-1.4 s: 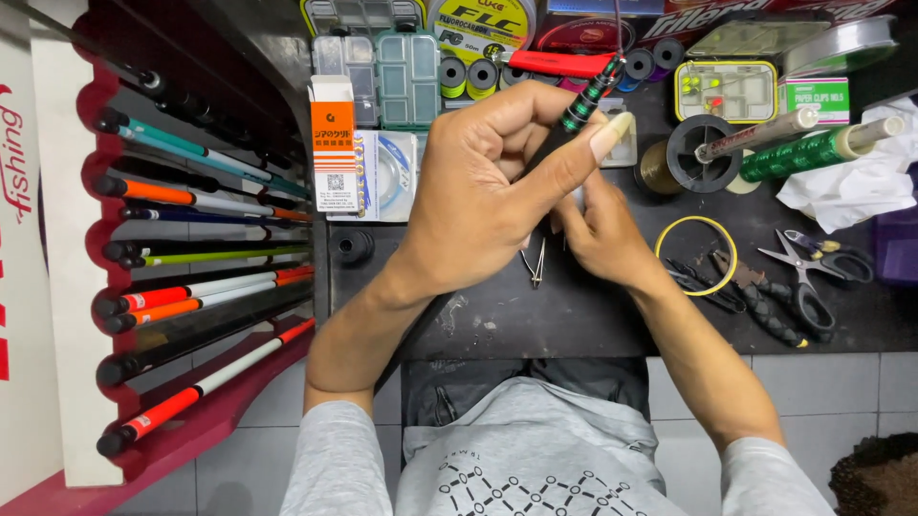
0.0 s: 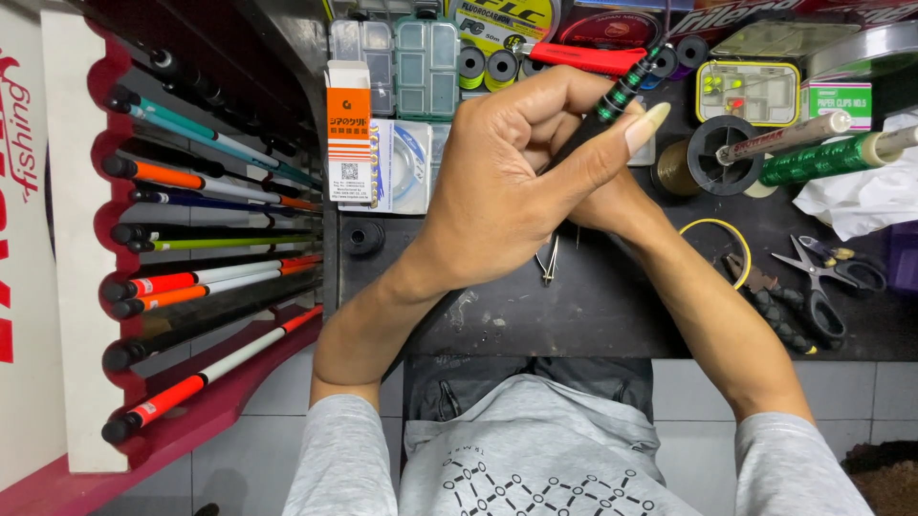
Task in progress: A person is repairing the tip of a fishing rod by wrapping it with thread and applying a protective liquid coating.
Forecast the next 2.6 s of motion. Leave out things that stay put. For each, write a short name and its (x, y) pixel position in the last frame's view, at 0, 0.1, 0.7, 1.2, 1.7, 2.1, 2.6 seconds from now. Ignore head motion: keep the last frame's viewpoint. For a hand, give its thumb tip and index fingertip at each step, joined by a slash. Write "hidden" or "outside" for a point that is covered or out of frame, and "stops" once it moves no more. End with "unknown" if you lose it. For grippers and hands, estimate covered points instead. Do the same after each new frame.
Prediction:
left hand: (641, 135)/(642, 111) (640, 135)/(642, 112) (640, 136)/(640, 116) (638, 139)/(638, 120) (640, 137)/(638, 130) (641, 139)/(633, 138) (641, 140)/(638, 131)
right hand: (584, 200)/(589, 196) (584, 202)/(589, 199) (584, 208)/(591, 205) (555, 189)/(565, 185) (557, 197)/(569, 194) (553, 211)/(560, 216) (533, 224)/(540, 217)

